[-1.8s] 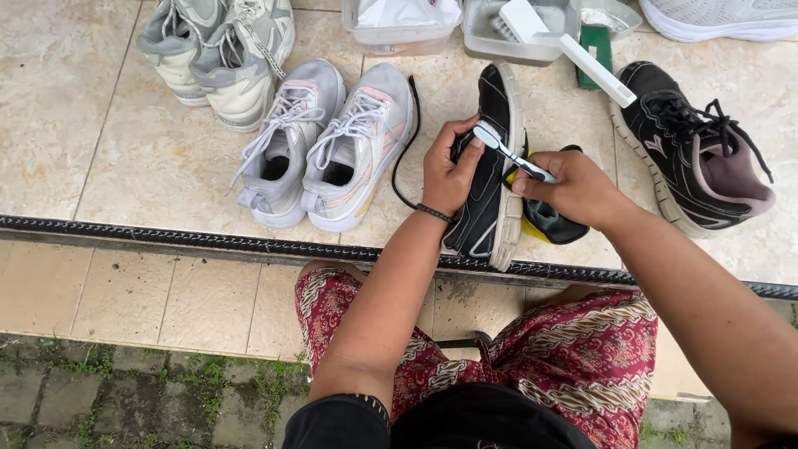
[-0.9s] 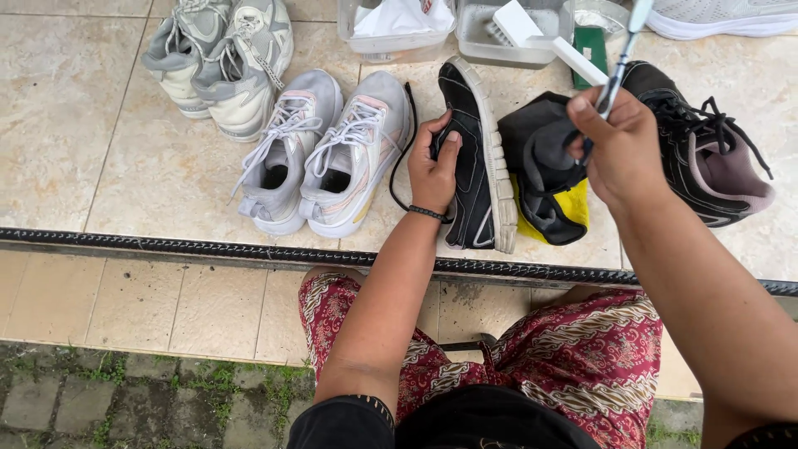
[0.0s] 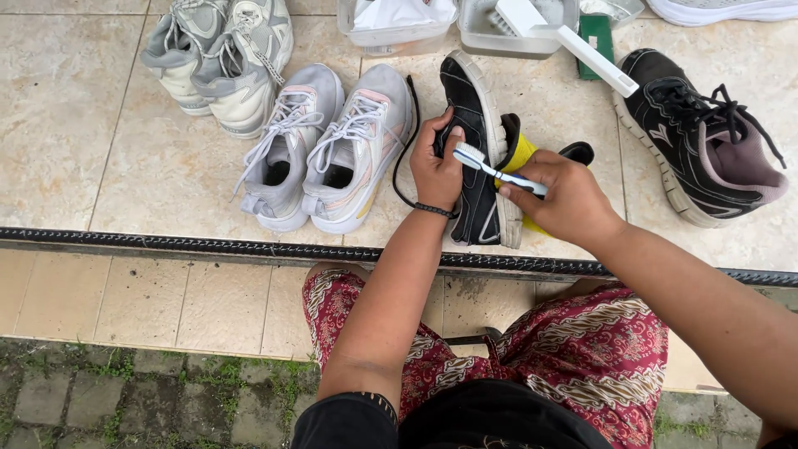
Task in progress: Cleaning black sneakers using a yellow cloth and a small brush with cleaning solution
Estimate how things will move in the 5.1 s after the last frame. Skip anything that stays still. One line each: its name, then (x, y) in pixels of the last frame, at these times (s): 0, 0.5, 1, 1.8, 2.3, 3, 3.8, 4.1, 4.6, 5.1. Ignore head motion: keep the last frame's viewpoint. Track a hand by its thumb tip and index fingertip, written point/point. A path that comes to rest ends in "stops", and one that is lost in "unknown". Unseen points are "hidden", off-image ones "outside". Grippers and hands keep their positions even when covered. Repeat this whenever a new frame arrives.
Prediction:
black sneaker with white sole: (479, 150) (483, 151) (480, 149) (483, 154) (481, 155) (485, 154) (465, 142) (464, 143) (476, 140) (506, 128)
white and blue toothbrush: (503, 175) (516, 169) (522, 185) (513, 161) (517, 168) (527, 156) (549, 178) (555, 173) (641, 156) (573, 168)
yellow and dark gray cloth: (541, 168) (546, 171) (549, 175) (550, 168) (550, 170) (554, 167) (548, 173) (550, 172) (561, 158) (561, 158)
left hand: (454, 127)/(452, 116) (458, 127)/(456, 116) (462, 130)/(460, 114) (463, 129)/(458, 117) (462, 128)/(457, 116) (463, 127)/(457, 117) (437, 126)/(431, 116) (436, 126)/(430, 114) (457, 136)/(424, 111) (548, 237)/(532, 152)
right hand: (505, 192)/(512, 192) (506, 189)/(520, 199) (497, 203)/(520, 214) (513, 191)/(516, 180) (515, 204)/(519, 199) (520, 188)/(518, 180) (526, 212)/(538, 187) (521, 211)/(537, 191) (613, 170)/(625, 155) (550, 187)/(550, 182)

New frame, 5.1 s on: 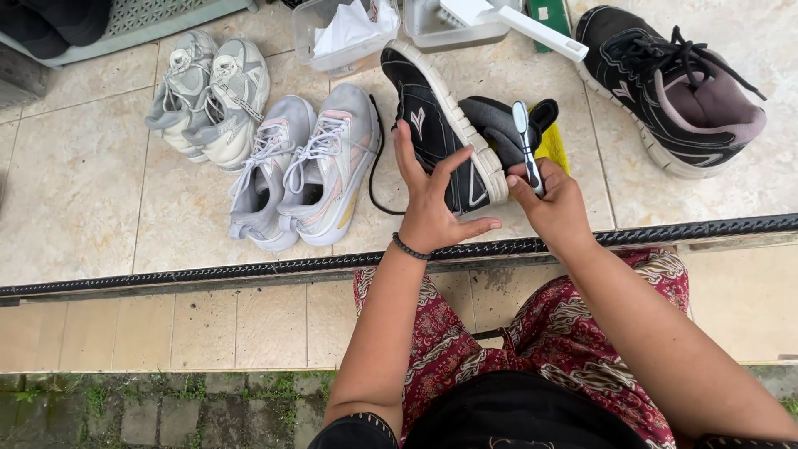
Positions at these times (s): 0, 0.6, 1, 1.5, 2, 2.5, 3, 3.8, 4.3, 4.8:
black sneaker with white sole: (441, 130) (445, 132) (456, 128) (454, 125) (444, 130) (458, 124) (456, 125) (461, 122) (458, 124) (456, 130)
white and blue toothbrush: (529, 152) (537, 226) (533, 191) (545, 205) (539, 195) (539, 190) (544, 205) stops
left hand: (505, 225)/(470, 147) (494, 197)/(481, 154) (506, 190)/(493, 145) (499, 178)/(478, 129) (493, 195)/(488, 153) (500, 203)/(508, 161) (502, 201)/(505, 163) (504, 199)/(509, 161) (505, 201)/(508, 164) (511, 201)/(509, 168)
right hand: (509, 175)/(510, 170) (546, 248)/(537, 224) (541, 217)/(536, 191) (556, 235)/(551, 212) (552, 229)/(548, 206) (548, 217)/(542, 195) (553, 231)/(544, 210) (554, 226)/(548, 206) (548, 219)/(544, 200) (545, 219)/(542, 200)

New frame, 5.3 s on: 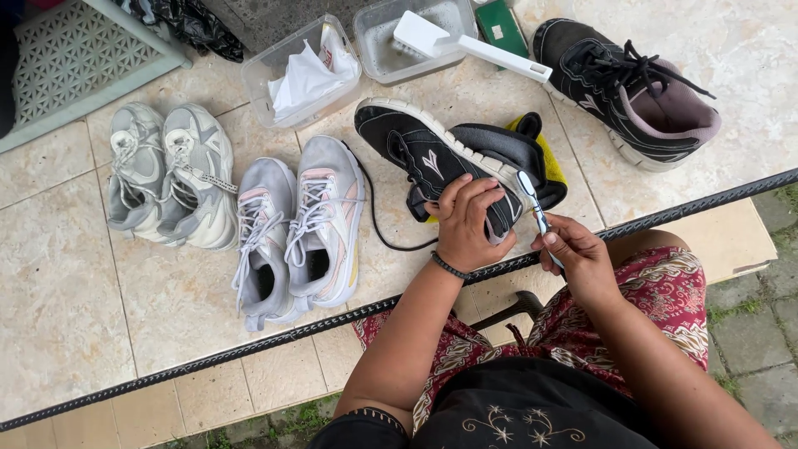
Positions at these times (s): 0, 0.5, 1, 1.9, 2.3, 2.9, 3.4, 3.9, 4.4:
black sneaker with white sole: (440, 163) (442, 161) (444, 163) (439, 160) (449, 163) (460, 186) stops
white and blue toothbrush: (540, 217) (542, 215) (548, 226) (542, 208) (585, 232) (563, 219) (574, 228) (575, 218) (571, 234)
left hand: (512, 223)/(503, 195) (510, 218)/(507, 191) (506, 222)/(503, 193) (504, 219)/(501, 190) (519, 203)/(501, 167) (523, 197)/(493, 163) (532, 186)/(510, 158) (539, 194)/(516, 167) (531, 189)/(508, 163)
right hand: (546, 236)/(540, 216) (549, 235)/(540, 215) (559, 247)/(549, 230) (551, 227)/(543, 214) (591, 249)/(579, 226) (572, 241)/(569, 204) (581, 253)/(580, 216) (584, 242)/(583, 206) (576, 258)/(576, 222)

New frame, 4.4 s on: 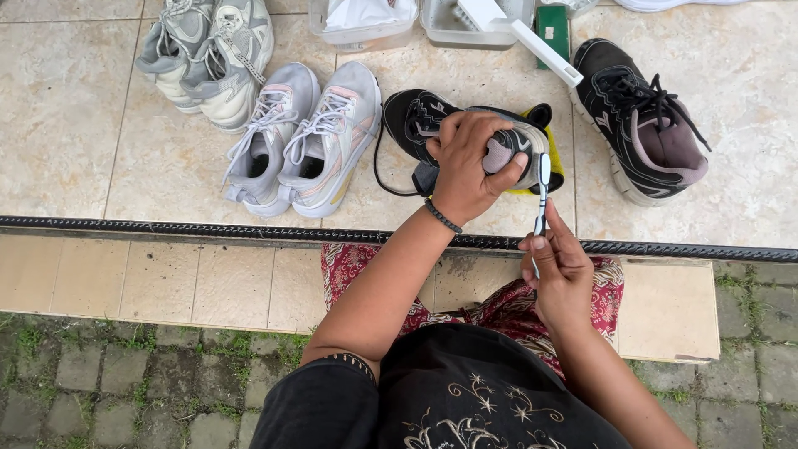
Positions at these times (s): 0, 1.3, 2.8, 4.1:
left hand: (523, 153)/(511, 126) (523, 176)/(515, 145) (529, 143)/(516, 116) (515, 143)/(503, 117)

